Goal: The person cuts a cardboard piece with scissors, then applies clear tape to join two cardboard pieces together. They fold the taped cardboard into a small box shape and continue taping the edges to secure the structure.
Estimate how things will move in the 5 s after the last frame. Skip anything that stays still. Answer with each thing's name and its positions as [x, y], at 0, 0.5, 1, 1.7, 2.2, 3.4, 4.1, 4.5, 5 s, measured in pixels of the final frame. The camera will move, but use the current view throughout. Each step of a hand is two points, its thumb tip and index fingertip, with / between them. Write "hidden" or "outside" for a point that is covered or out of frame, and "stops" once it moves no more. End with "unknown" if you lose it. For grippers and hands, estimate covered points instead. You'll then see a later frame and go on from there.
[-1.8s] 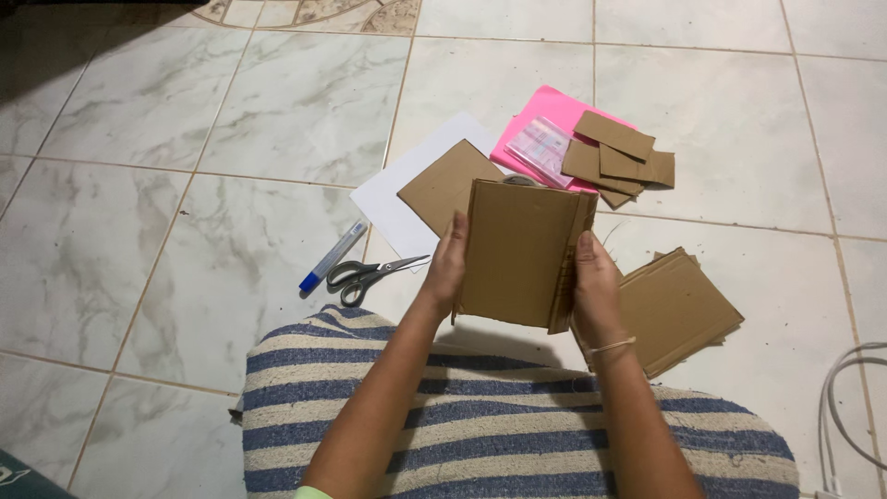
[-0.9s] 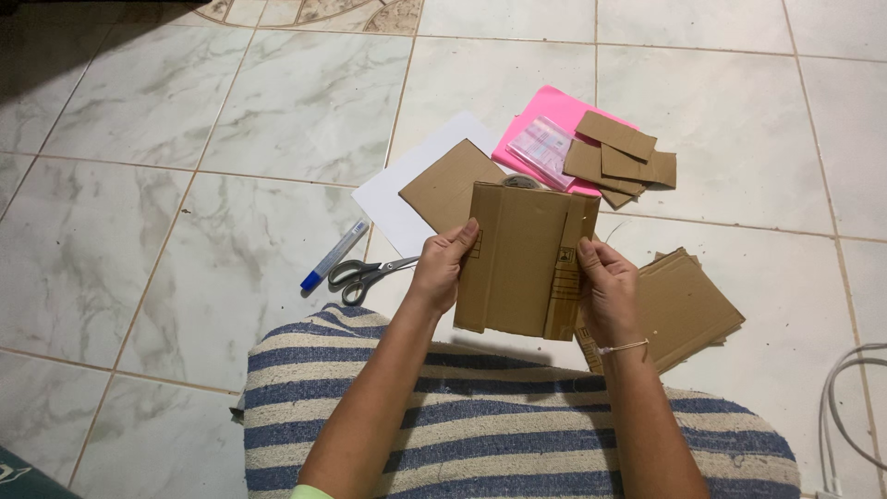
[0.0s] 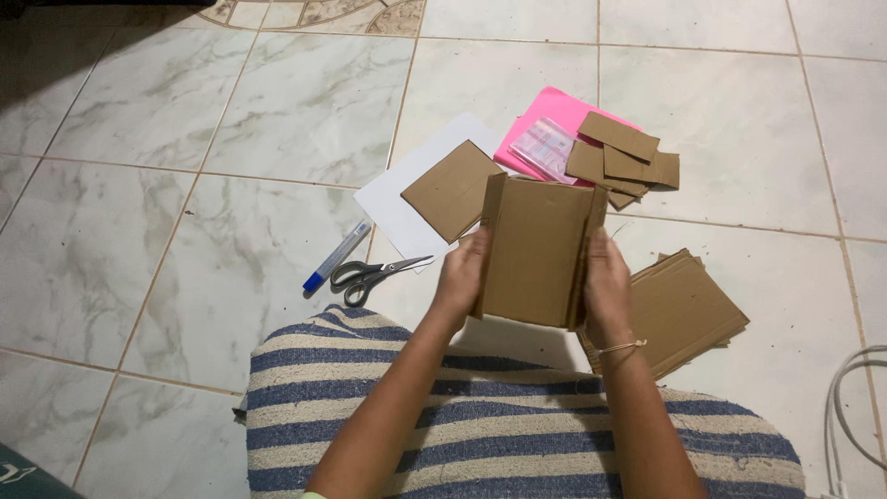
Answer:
creased cardboard piece with side flaps: [539, 252] [564, 252] [575, 267] [621, 233] [560, 207] [635, 196] [654, 187] stops
black-handled scissors: [371, 276] [371, 276] [372, 273] [382, 261] [371, 279] [377, 281] [468, 299] [498, 286] [498, 283]
left hand: [482, 234]/[500, 242] [413, 255]/[396, 260] [356, 280]/[354, 267] [383, 281]/[375, 256] [515, 244]/[518, 227] [363, 293]/[358, 290] [480, 324]/[469, 327] [499, 323]/[484, 329] [498, 320]/[486, 328]
right hand: [599, 230]/[573, 240] [603, 261]/[605, 245] [628, 272]/[628, 263] [661, 259]/[670, 248] [647, 246]/[636, 252] [667, 250]/[659, 235] [681, 243]/[674, 229] stops

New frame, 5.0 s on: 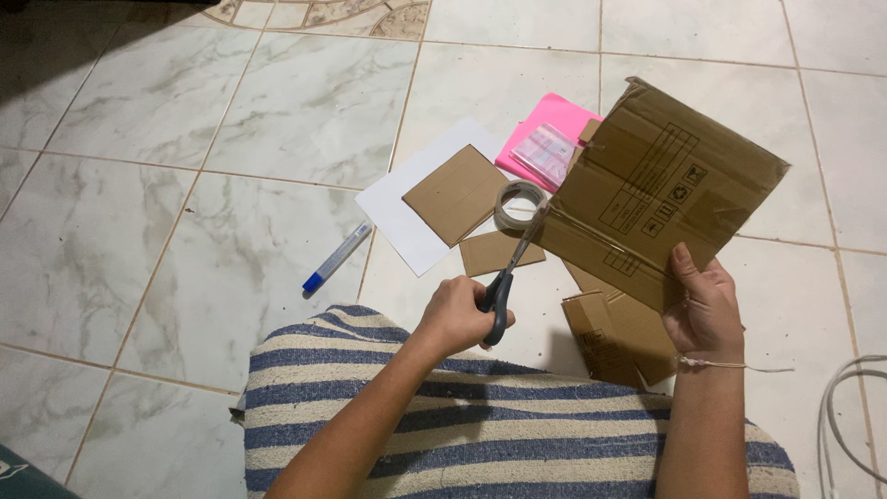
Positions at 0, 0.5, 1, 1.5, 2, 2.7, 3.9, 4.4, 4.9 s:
creased cardboard piece with side flaps: [660, 194] [660, 194] [657, 192] [642, 198] [648, 196] [632, 206] [610, 216] [607, 223] [580, 243]
black-handled scissors: [504, 283] [500, 284] [498, 284] [498, 281] [503, 281] [496, 266] [493, 235] [443, 251] [405, 269]
left hand: [503, 320]/[491, 328] [495, 320]/[488, 328] [520, 314]/[492, 331] [503, 310]/[492, 319] [526, 308]/[501, 325] [501, 309]/[480, 315] [484, 280]/[468, 283] [444, 287]/[430, 288] [417, 291]/[399, 294]
right hand: [684, 247]/[674, 233] [684, 249]/[675, 231] [686, 247]/[674, 228] [672, 250]/[659, 232] [675, 247]/[665, 233] [662, 253]/[655, 239] [643, 259]/[636, 250] [642, 257]/[637, 253] [632, 268]/[617, 261]

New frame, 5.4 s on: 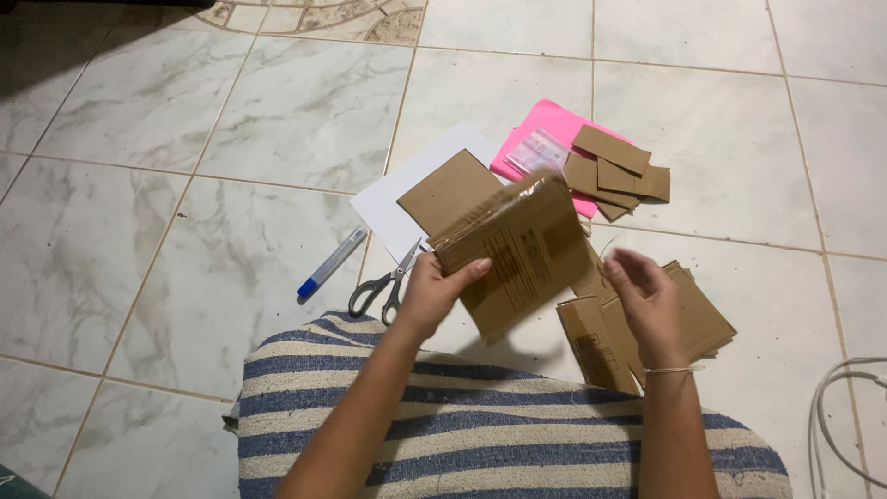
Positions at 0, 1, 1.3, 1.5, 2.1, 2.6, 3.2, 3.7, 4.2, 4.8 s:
creased cardboard piece with side flaps: [516, 254] [499, 276] [502, 283] [493, 286] [489, 288] [489, 288] [489, 301] [493, 305] [505, 302] [460, 261]
square cardboard piece marked S-92: [448, 194] [448, 194] [448, 194] [448, 194] [448, 194] [448, 194] [457, 200] [464, 203] [448, 181] [505, 307]
left hand: [489, 264]/[491, 259] [428, 255]/[426, 249] [452, 274]/[453, 256] [446, 282]/[447, 252] [443, 289]/[448, 255] [443, 288]/[446, 253] [425, 225]/[408, 207] [444, 227]/[413, 209] [405, 221]/[403, 202] [465, 296]/[457, 280]
right hand: [608, 262]/[611, 248] [568, 277]/[560, 245] [544, 295]/[540, 277] [529, 312]/[539, 278] [525, 312]/[531, 275] [526, 308]/[534, 269] [558, 298]/[572, 280] [541, 317]/[553, 308] [554, 283]/[575, 286] [558, 296]/[557, 275]

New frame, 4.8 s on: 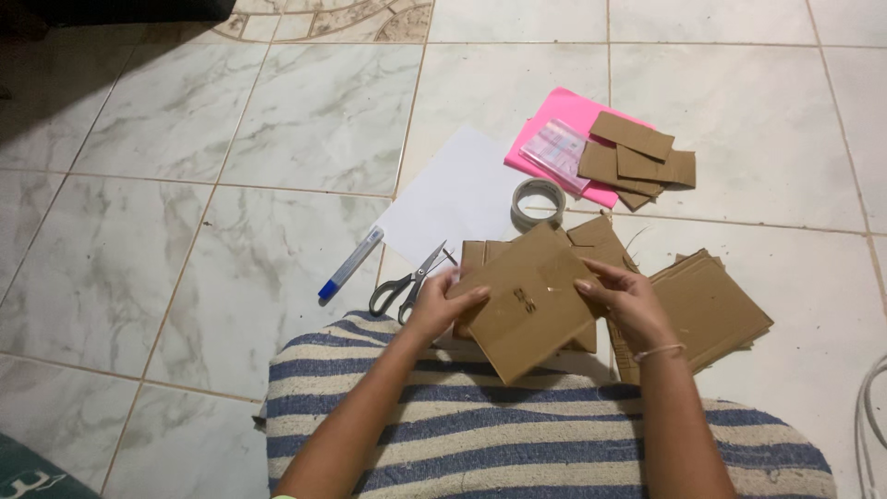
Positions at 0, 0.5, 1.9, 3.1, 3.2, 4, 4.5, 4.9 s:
creased cardboard piece with side flaps: [478, 256] [574, 297] [467, 266] [466, 268] [466, 268] [467, 266] [566, 300] [566, 300]
square cardboard piece marked S-92: [527, 301] [518, 293] [520, 290] [519, 290] [520, 289] [519, 289] [514, 294] [503, 279]
left hand: [485, 291]/[477, 276] [477, 325]/[483, 320] [477, 319]/[480, 314] [474, 315]/[476, 310] [476, 315]/[479, 312] [474, 316]/[474, 310] [472, 316]/[478, 315] [466, 306]/[469, 303]
right hand: [582, 286]/[580, 264] [590, 296]/[600, 289] [573, 292]/[575, 271] [583, 281]/[571, 277] [581, 281]/[576, 281] [569, 280]/[575, 273] [646, 263]/[631, 270] [669, 283]/[684, 263]

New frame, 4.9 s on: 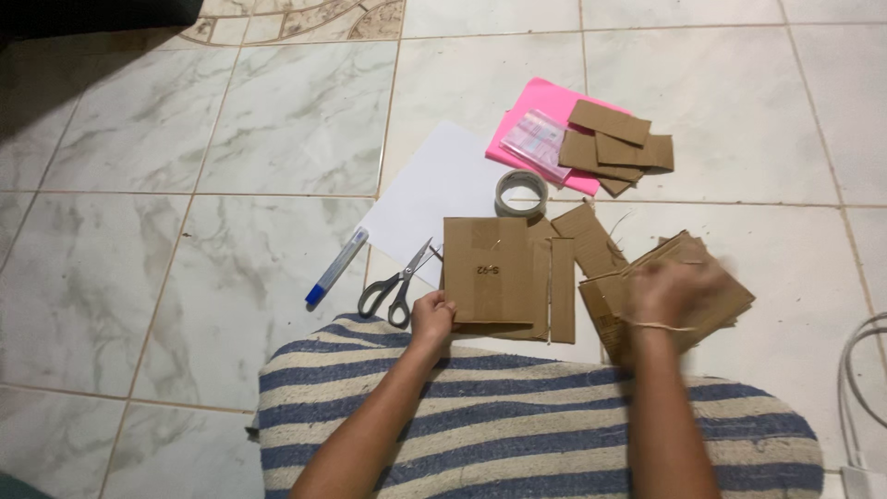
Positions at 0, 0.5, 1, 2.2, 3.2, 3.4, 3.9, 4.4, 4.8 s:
creased cardboard piece with side flaps: [546, 288] [554, 279] [544, 274] [449, 260] [487, 270] [493, 268] [497, 267] [499, 266] [489, 254]
square cardboard piece marked S-92: [488, 270] [498, 275] [498, 271] [503, 270] [359, 199] stops
left hand: [453, 300]/[456, 296] [457, 302]/[460, 299] [458, 305]/[459, 299] [462, 302]/[464, 301] [424, 275]/[413, 280] [454, 288]/[431, 279] [458, 288]/[450, 268] [456, 280]/[455, 268] [385, 289]/[372, 279]
right hand: [651, 266]/[664, 245] [573, 272]/[579, 262] [555, 268]/[553, 253] [547, 274]/[550, 255] [546, 270]/[549, 255] [544, 271]/[552, 261] [547, 272]/[554, 277] [550, 272]/[555, 263] [580, 262]/[591, 255]

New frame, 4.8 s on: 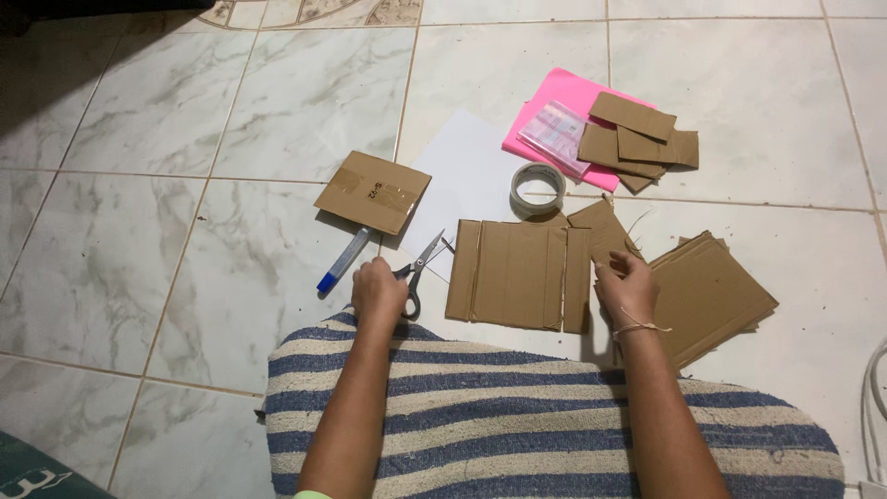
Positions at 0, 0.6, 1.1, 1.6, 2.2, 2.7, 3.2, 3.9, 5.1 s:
roll of clear tape: [538, 191] [538, 198] [551, 212] [577, 265] [581, 270] [581, 271] [579, 278] [578, 280] [582, 269]
left hand: [398, 283]/[386, 272] [422, 260]/[410, 252] [506, 261]/[497, 235] [577, 295]/[577, 243] [571, 282]/[570, 264] [572, 278]/[566, 265] [574, 282]/[570, 264] [573, 283]/[571, 259] [581, 265]/[577, 270]
right hand: [600, 263]/[611, 257] [546, 222]/[540, 204] [583, 185]/[554, 195] [611, 255]/[576, 249] [592, 258]/[574, 251] [588, 259]/[575, 253] [595, 259]/[577, 257] [604, 255]/[580, 260] [603, 256]/[581, 255]

